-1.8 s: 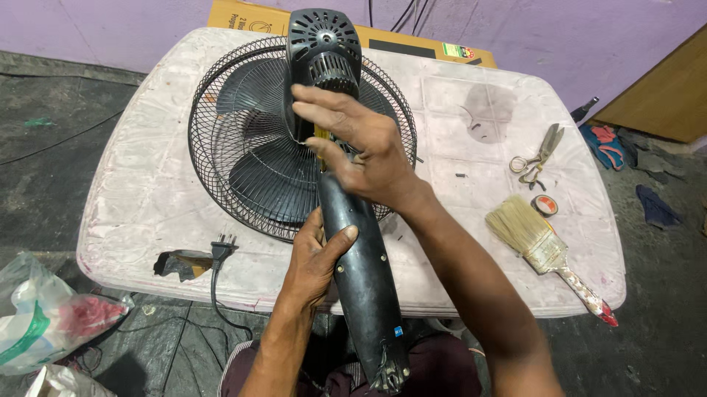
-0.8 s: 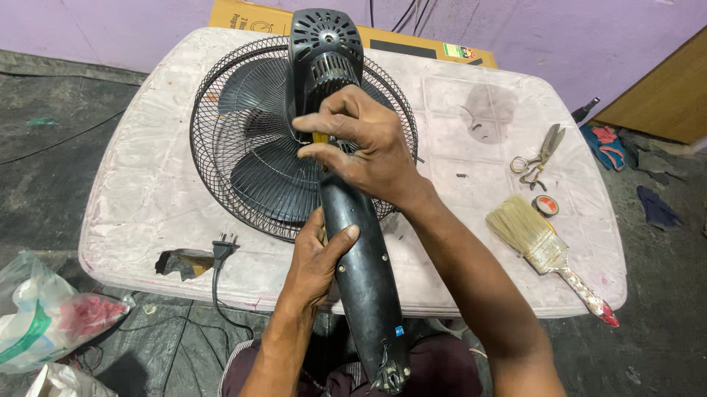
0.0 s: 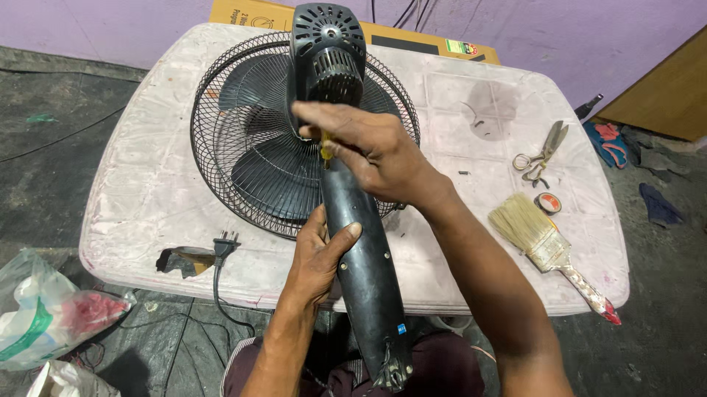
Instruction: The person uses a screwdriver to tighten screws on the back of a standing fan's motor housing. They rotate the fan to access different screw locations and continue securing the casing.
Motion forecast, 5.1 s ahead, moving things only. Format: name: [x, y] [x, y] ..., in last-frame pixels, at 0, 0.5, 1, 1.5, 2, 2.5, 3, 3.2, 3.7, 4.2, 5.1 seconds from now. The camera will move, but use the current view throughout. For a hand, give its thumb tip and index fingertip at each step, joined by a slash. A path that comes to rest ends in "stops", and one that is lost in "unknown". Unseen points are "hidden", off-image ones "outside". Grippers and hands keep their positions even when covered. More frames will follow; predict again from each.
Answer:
right hand: [324, 148]/[306, 119] [312, 154]/[301, 115] [320, 150]/[305, 105] [304, 154]/[301, 120] [314, 144]/[315, 116] [308, 148]/[304, 124] [312, 143]/[300, 121] [302, 144]/[305, 121] [315, 146]/[309, 131] [310, 150]/[290, 123] [319, 147]/[301, 131]

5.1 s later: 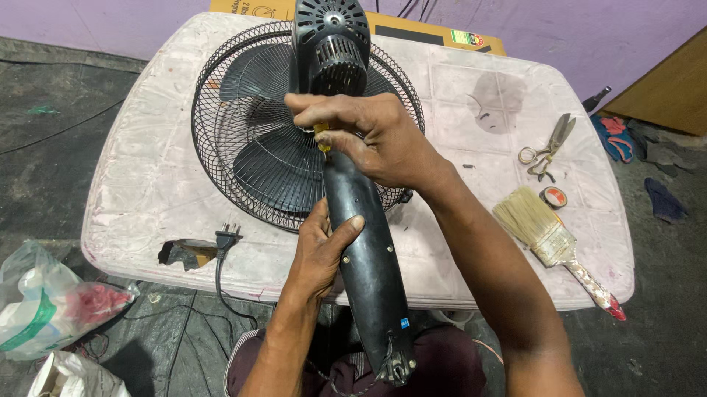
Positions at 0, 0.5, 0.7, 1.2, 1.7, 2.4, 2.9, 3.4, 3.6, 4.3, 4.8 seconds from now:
black electric fan: [330, 137] [330, 135] [330, 136] [330, 136] [331, 139] [332, 140] [344, 140] [347, 140] [347, 139] [356, 148] [355, 151]
yellow screwdriver: [323, 139] [325, 140] [326, 138] [324, 142] [342, 94] [428, 216] [438, 223] [433, 225] [433, 225] [416, 236] [403, 240]
left hand: [360, 220]/[355, 195] [362, 221]/[356, 198] [361, 221]/[355, 197] [361, 220]/[355, 198] [358, 220]/[355, 196] [363, 246]/[360, 211] [387, 271]/[366, 219] [388, 272]/[366, 220] [387, 270]/[366, 219] [385, 272]/[364, 214] [369, 259]/[355, 206]
right hand: [320, 137]/[302, 121] [323, 131]/[308, 116] [321, 129]/[311, 113] [317, 131]/[308, 114] [358, 79]/[363, 45] [429, 213]/[471, 174] [430, 228]/[466, 191] [419, 229]/[455, 196] [418, 230]/[453, 198] [406, 236]/[429, 211] [390, 240]/[414, 217]

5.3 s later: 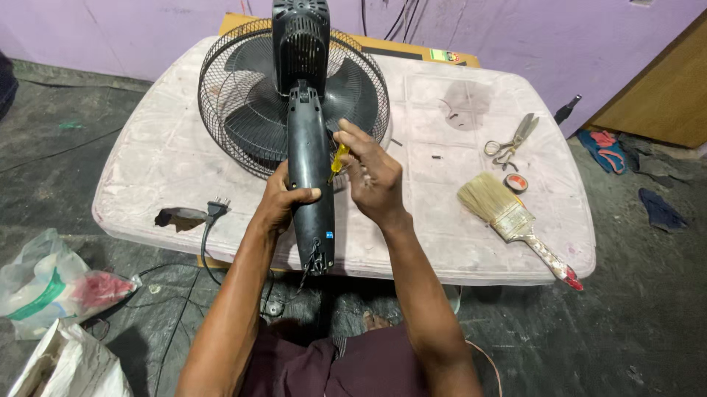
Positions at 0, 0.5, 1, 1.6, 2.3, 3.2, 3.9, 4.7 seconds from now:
yellow screwdriver: [339, 159] [333, 168] [330, 172] [335, 164] [331, 168] [328, 168] [327, 175] [329, 168]
right hand: [338, 160]/[342, 135] [331, 164]/[332, 147] [325, 169]/[324, 147] [325, 168]/[331, 144] [330, 164]/[328, 142] [329, 168]/[324, 147] [325, 167]/[325, 154] [326, 173]/[324, 147]

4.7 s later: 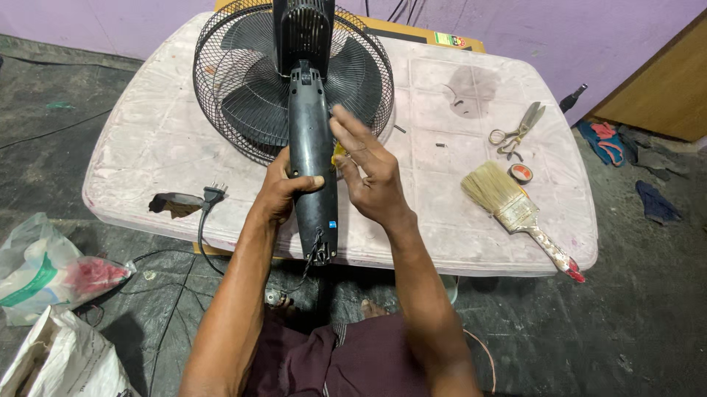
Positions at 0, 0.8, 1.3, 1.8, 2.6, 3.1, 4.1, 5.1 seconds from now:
yellow screwdriver: [337, 154] [337, 157] [334, 158] [335, 162] [339, 156] [338, 155] [324, 151] [321, 155]
left hand: [319, 182]/[313, 143] [318, 182]/[313, 145] [318, 182]/[312, 144] [318, 182]/[314, 144] [319, 183]/[313, 145] [321, 186]/[309, 144] [339, 188]/[338, 177] [339, 187]/[339, 174]
right hand: [334, 160]/[332, 132] [331, 156]/[335, 137] [328, 161]/[330, 142] [328, 167]/[325, 145] [333, 156]/[335, 140] [338, 149]/[342, 133] [320, 149]/[328, 131] [321, 153]/[321, 125]

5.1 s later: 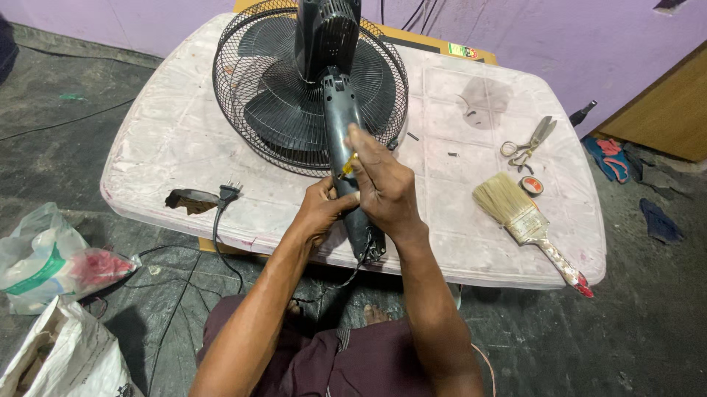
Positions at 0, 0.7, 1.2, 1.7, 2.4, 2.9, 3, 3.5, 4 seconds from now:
right hand: [349, 162]/[352, 135] [340, 166]/[352, 143] [342, 164]/[348, 142] [349, 161]/[354, 134] [343, 168]/[342, 144] [341, 166]/[342, 148] [342, 166]/[345, 148] [334, 169]/[334, 154] [334, 169]/[345, 148]

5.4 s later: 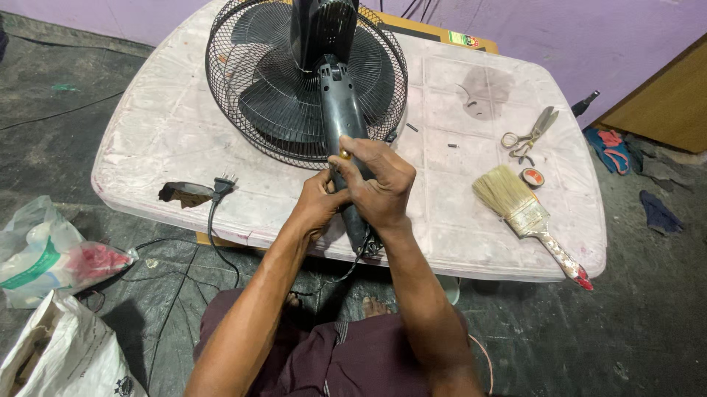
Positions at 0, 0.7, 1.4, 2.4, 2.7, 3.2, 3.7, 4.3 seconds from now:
black electric fan: [326, 81] [326, 79] [327, 80] [328, 81] [331, 84] [337, 86] [346, 89] [338, 83]
yellow screwdriver: [344, 156] [344, 158] [339, 162] [346, 161] [417, 133] [487, 208] [441, 252] [415, 194]
left hand: [356, 189]/[353, 176] [356, 189]/[353, 176] [356, 191]/[354, 178] [355, 191]/[355, 176] [361, 191]/[356, 177] [389, 264]/[354, 213] [379, 249]/[368, 216] [370, 232]/[364, 199]
right hand: [335, 159]/[341, 141] [330, 160]/[336, 143] [337, 160]/[338, 144] [343, 157]/[346, 142] [451, 135]/[460, 120] [485, 205]/[525, 188] [433, 252]/[465, 231] [404, 194]/[435, 162]

